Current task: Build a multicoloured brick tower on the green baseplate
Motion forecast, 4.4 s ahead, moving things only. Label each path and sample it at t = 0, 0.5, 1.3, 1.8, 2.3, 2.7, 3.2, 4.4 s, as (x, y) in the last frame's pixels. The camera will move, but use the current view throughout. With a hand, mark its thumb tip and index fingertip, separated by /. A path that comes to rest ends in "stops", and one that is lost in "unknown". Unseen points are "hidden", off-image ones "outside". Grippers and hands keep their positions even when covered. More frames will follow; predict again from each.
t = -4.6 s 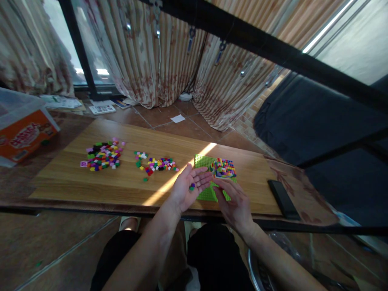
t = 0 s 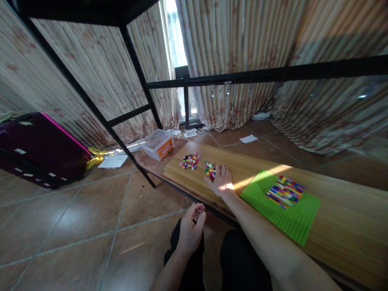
green baseplate with brick tower: (281, 202) (281, 202) (281, 202) (281, 202) (272, 196) (266, 196) (255, 196) (261, 199)
left hand: (204, 214)/(204, 206) (207, 211)/(209, 207) (203, 177)/(201, 173) (210, 165)/(210, 164) (212, 190)/(208, 184) (220, 229)/(218, 221) (223, 235)/(222, 223) (243, 211)/(242, 203)
right hand: (206, 177)/(218, 166) (198, 174)/(205, 159) (221, 161)/(218, 157) (211, 164)/(208, 163) (289, 197)/(318, 183) (275, 197)/(284, 174) (274, 209)/(287, 187) (284, 216)/(284, 202)

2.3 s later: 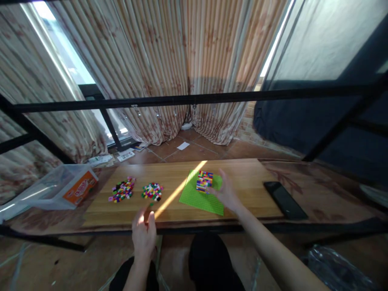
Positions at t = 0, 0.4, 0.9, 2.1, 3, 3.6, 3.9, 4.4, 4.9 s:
green baseplate with brick tower: (203, 191) (200, 193) (193, 197) (196, 198) (196, 195) (195, 198) (192, 204) stops
left hand: (152, 214)/(149, 209) (167, 253)/(165, 244) (171, 257)/(169, 244) (184, 218)/(183, 211) (199, 198)/(193, 182) (201, 201)/(195, 184) (198, 207)/(194, 187) (158, 214)/(151, 199) (151, 188)/(153, 181)
right hand: (209, 188)/(219, 170) (203, 192)/(202, 171) (205, 201)/(208, 180) (212, 203)/(209, 192) (213, 204)/(210, 194) (212, 203)/(209, 195) (210, 206)/(206, 199) (210, 208)/(206, 200) (165, 204)/(163, 200)

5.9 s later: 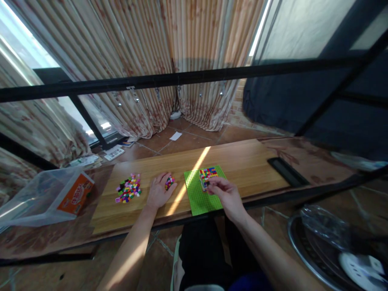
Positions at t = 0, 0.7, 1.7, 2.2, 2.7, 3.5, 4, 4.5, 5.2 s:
small black brick: (207, 184) (213, 167) stops
small dark brick: hidden hidden hidden hidden hidden (159, 180) (127, 182) (129, 181) hidden
left hand: (175, 184)/(171, 174) (172, 181)/(170, 175) (170, 180)/(169, 175) (159, 178)/(161, 172) (163, 180)/(164, 172) (162, 179)/(162, 173) (130, 179)/(131, 174) (128, 183)/(132, 182) (126, 184)/(130, 184)
right hand: (210, 185)/(209, 182) (215, 167)/(210, 169) (229, 163)/(223, 160) (181, 183)/(176, 179) (174, 184)/(167, 185) (178, 183)/(171, 183) stops

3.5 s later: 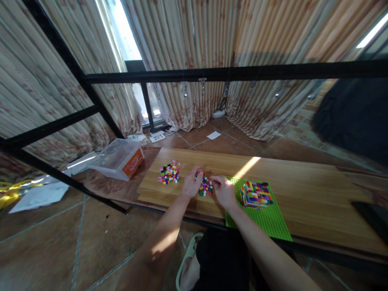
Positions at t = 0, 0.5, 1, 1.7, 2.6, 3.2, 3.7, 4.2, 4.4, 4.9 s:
small dark brick: (198, 173) (170, 165) (170, 165) hidden hidden hidden hidden hidden hidden hidden
small red brick: hidden hidden hidden hidden (212, 184) (254, 196) (280, 189) (265, 182) (263, 181) (261, 181)
left hand: (201, 173)/(202, 168) (173, 163)/(175, 159) (169, 166)/(172, 166) (168, 167)/(171, 167) (211, 193)/(201, 174) (212, 188)/(202, 173) stops
right hand: (215, 183)/(208, 180) (214, 184)/(208, 182) (212, 183)/(208, 181) (214, 183)/(208, 182) (214, 185)/(210, 184) (256, 202)/(249, 198) (279, 191)/(276, 188) (263, 180)/(258, 183) stops

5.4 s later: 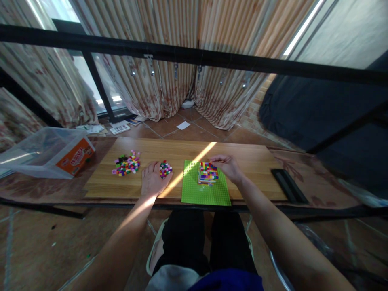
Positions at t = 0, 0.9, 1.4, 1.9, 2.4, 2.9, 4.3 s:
small white brick: hidden hidden hidden hidden (170, 170) (212, 156) (207, 162)
right hand: (211, 163)/(210, 160) (216, 160)/(216, 155) (185, 171)/(180, 169) (173, 169)/(170, 170) (172, 170)/(170, 172) (211, 158)/(210, 158) (211, 162)/(203, 161)

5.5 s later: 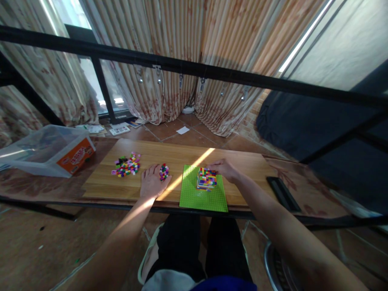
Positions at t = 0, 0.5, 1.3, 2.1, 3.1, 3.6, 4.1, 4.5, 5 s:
right hand: (206, 168)/(206, 170) (205, 168)/(206, 170) (219, 156)/(216, 162) (213, 164)/(209, 167) (221, 162)/(214, 164) (190, 219)/(184, 214) (192, 203)/(184, 202) (171, 169)/(166, 169) (170, 171)/(168, 173)

